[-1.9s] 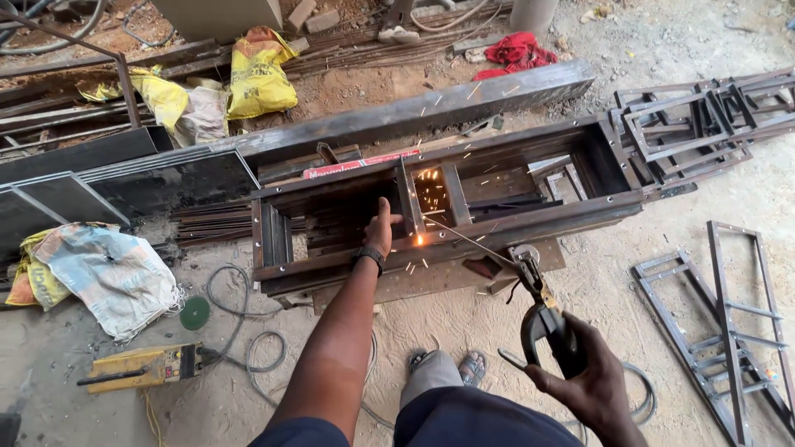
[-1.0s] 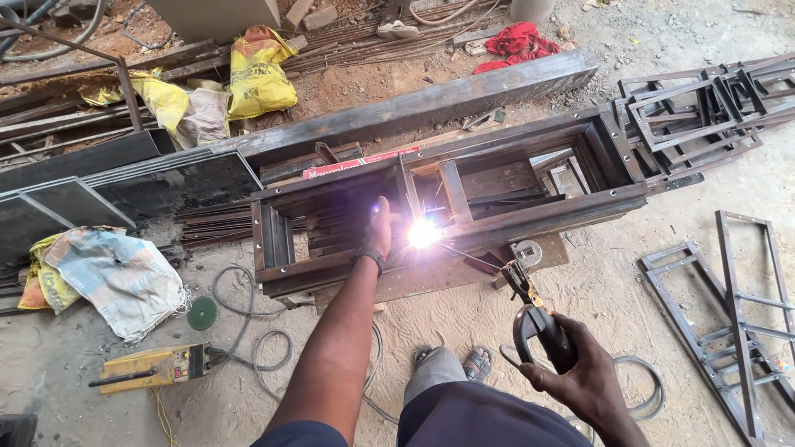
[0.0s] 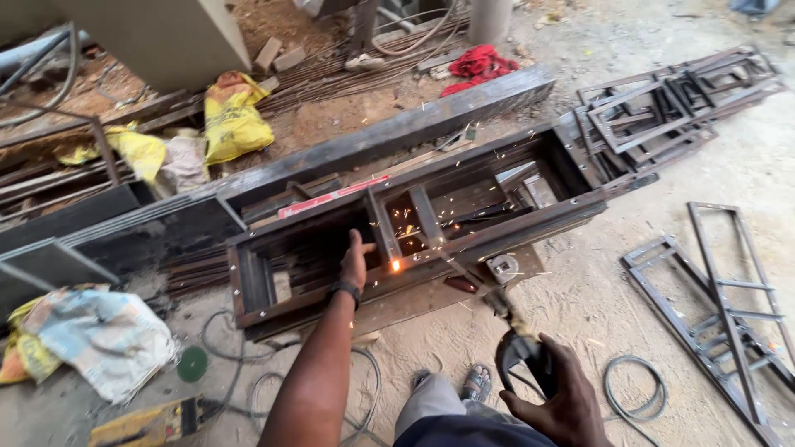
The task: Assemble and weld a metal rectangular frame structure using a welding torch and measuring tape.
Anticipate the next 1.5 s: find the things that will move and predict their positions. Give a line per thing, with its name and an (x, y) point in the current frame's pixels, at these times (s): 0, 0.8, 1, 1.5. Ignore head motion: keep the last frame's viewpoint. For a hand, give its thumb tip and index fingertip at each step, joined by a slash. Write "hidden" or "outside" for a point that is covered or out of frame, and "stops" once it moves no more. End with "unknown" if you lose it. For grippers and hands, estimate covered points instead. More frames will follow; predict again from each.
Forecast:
welding electrode holder: (524, 348) (771, 398) outside (756, 205)
left hand: (353, 232)/(375, 244) (360, 235)/(377, 246) (358, 234)/(374, 241) (366, 254)/(371, 248)
right hand: (508, 395)/(543, 338) (746, 410)/(754, 405) (794, 440)/outside (724, 220)/(775, 216)

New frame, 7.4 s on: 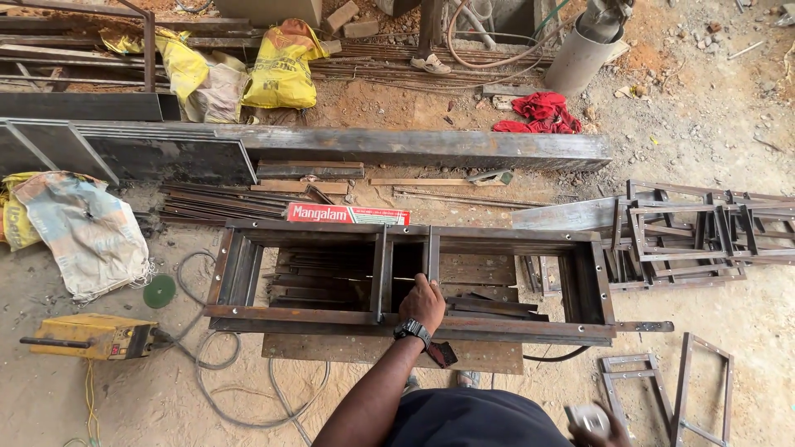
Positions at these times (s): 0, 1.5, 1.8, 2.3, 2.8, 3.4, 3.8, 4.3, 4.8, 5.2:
silver tape measure: (588, 420) hidden (614, 269) (591, 240) (587, 240) (587, 241) (593, 246) (593, 276) stops

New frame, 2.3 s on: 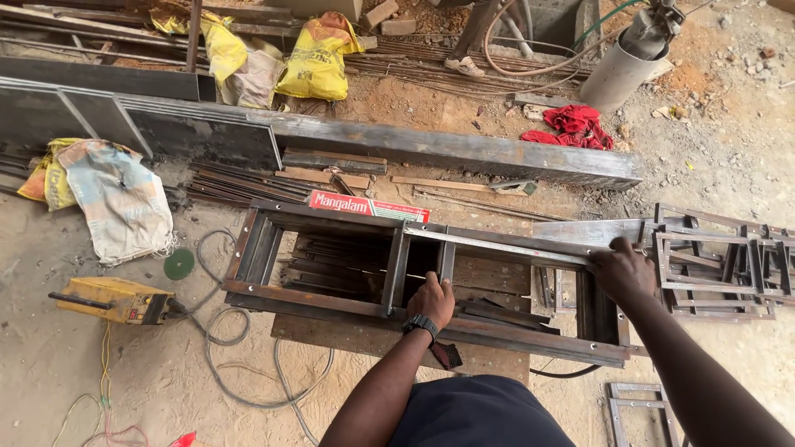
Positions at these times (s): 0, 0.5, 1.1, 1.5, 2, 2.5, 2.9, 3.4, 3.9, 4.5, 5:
silver tape measure: (609, 263) (604, 263) (605, 264) (610, 269) (607, 300) (607, 299) (607, 301) (608, 299) (607, 299) (613, 260) (603, 255)
right hand: (587, 265)/(589, 261) (585, 263)/(587, 257) (584, 263)/(585, 259) (586, 271)/(589, 265) (588, 304)/(590, 296) (587, 306)/(588, 298) (586, 305)/(587, 298) (586, 306)/(588, 298) (588, 305)/(587, 297) (593, 267)/(597, 260) (584, 260)/(585, 254)

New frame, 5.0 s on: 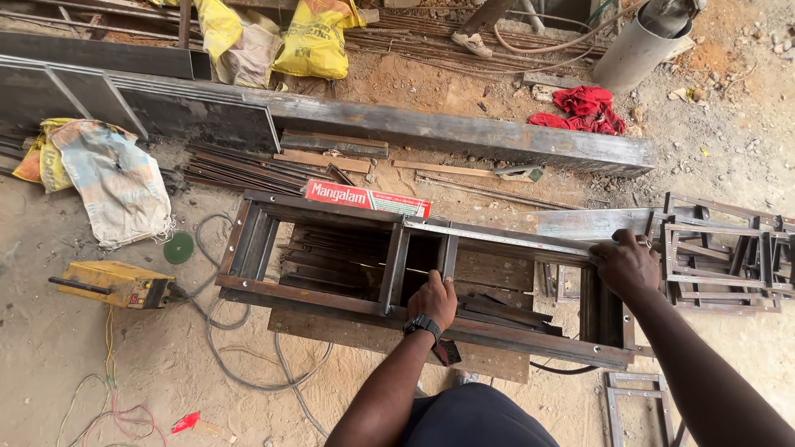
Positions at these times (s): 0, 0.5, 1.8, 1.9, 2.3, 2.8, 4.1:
silver tape measure: (612, 252) (580, 289) (509, 286) stops
right hand: (592, 257)/(593, 250) (565, 293)/(563, 282) (448, 315)/(446, 304) (448, 315)/(445, 302) (448, 315)/(446, 302) (450, 315)/(452, 310) (522, 306)/(519, 299)

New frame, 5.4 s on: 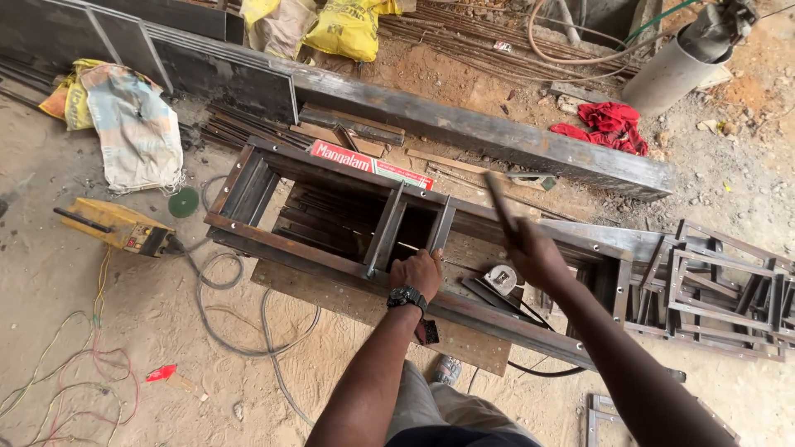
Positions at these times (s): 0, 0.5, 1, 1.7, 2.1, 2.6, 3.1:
short steel crossbar: (441, 232) (442, 231) (444, 231) (443, 231) (442, 238) (435, 242) (434, 250)
dark flat metal bar: (503, 211) (465, 205) (464, 204) (502, 269) (491, 297) hidden hidden
left hand: (440, 252)/(427, 267) (443, 253)/(428, 267) (443, 251)/(428, 265) (441, 250)/(430, 266) (437, 257)/(425, 271) (432, 259)/(417, 272) (414, 276)/(410, 265)
right hand: (506, 243)/(510, 235) (486, 223)/(492, 225) (487, 218)/(491, 219) (517, 284)/(524, 288) (510, 300)/(512, 298) (631, 314)/(637, 321) (585, 324)/(581, 333)

